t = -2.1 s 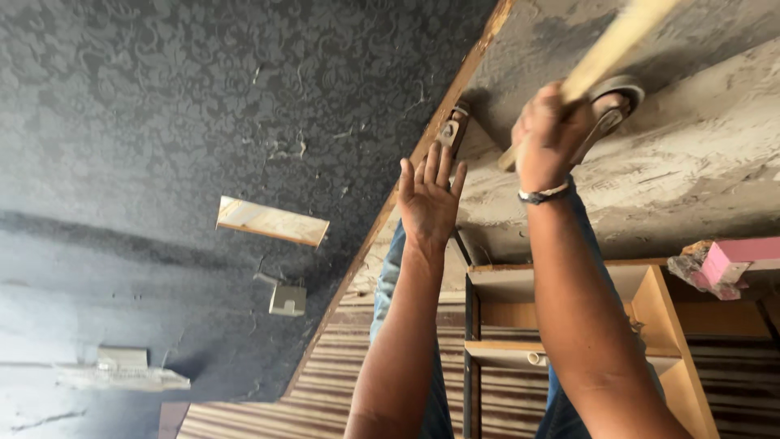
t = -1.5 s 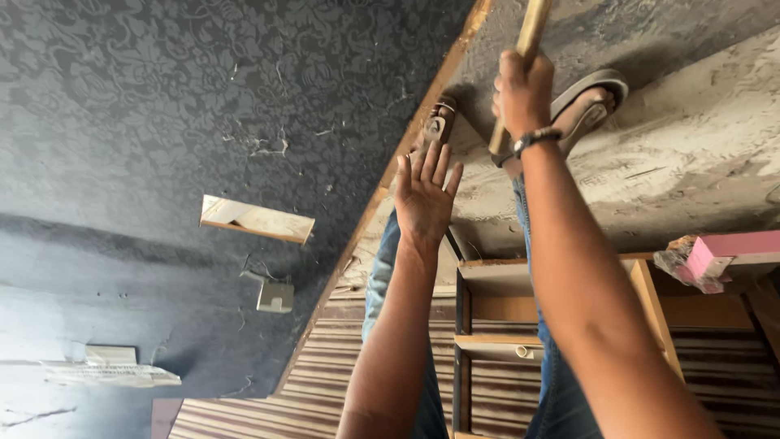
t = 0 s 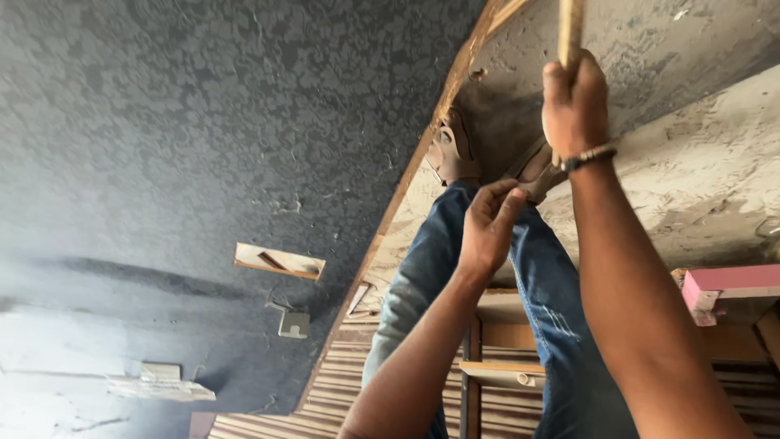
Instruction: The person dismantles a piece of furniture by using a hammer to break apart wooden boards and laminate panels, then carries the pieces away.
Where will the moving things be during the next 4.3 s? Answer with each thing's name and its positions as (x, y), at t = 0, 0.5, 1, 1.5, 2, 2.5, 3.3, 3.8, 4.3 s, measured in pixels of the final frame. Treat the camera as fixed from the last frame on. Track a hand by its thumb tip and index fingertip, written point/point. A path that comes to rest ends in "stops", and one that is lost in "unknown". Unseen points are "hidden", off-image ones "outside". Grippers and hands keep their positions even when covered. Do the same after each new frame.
wooden-handled hammer: (570, 30) (556, 25) (542, 28) outside outside (533, 123) outside outside outside
left hand: (517, 192)/(516, 183) (509, 183)/(514, 179) (505, 181)/(512, 175) (504, 179)/(511, 176) (500, 176)/(509, 173) (462, 172)/(472, 163) outside outside outside
right hand: (556, 61)/(555, 65) (535, 57)/(532, 67) (522, 64)/(520, 77) (578, 4)/(569, 20) outside (534, 145)/(546, 175) outside outside outside

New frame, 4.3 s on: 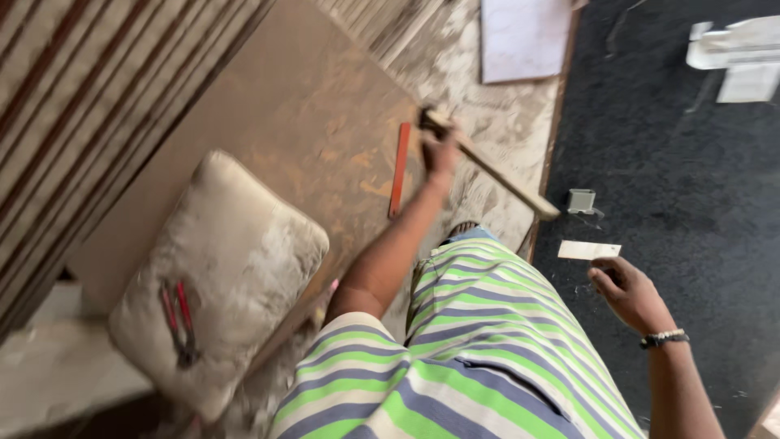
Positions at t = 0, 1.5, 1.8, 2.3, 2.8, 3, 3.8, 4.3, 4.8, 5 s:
wooden-handled hammer: (485, 163) (371, 174) hidden hidden hidden hidden hidden hidden hidden hidden
large black and white laminate panel: (682, 183) (682, 183) (682, 183) (682, 183) (682, 183) (682, 183) (748, 5) (758, 10) outside outside
left hand: (458, 125)/(450, 129) (534, 64)/(530, 62) (557, 17)/(555, 16) outside outside outside outside outside outside outside
right hand: (591, 272)/(593, 268) (656, 182)/(642, 187) (700, 135)/(688, 147) (655, 109)/(645, 117) (596, 97)/(585, 104) (595, 66)/(576, 79) (612, 45)/(582, 46) (593, 58)/(566, 57) (588, 69)/(578, 67) (581, 76)/(575, 74)

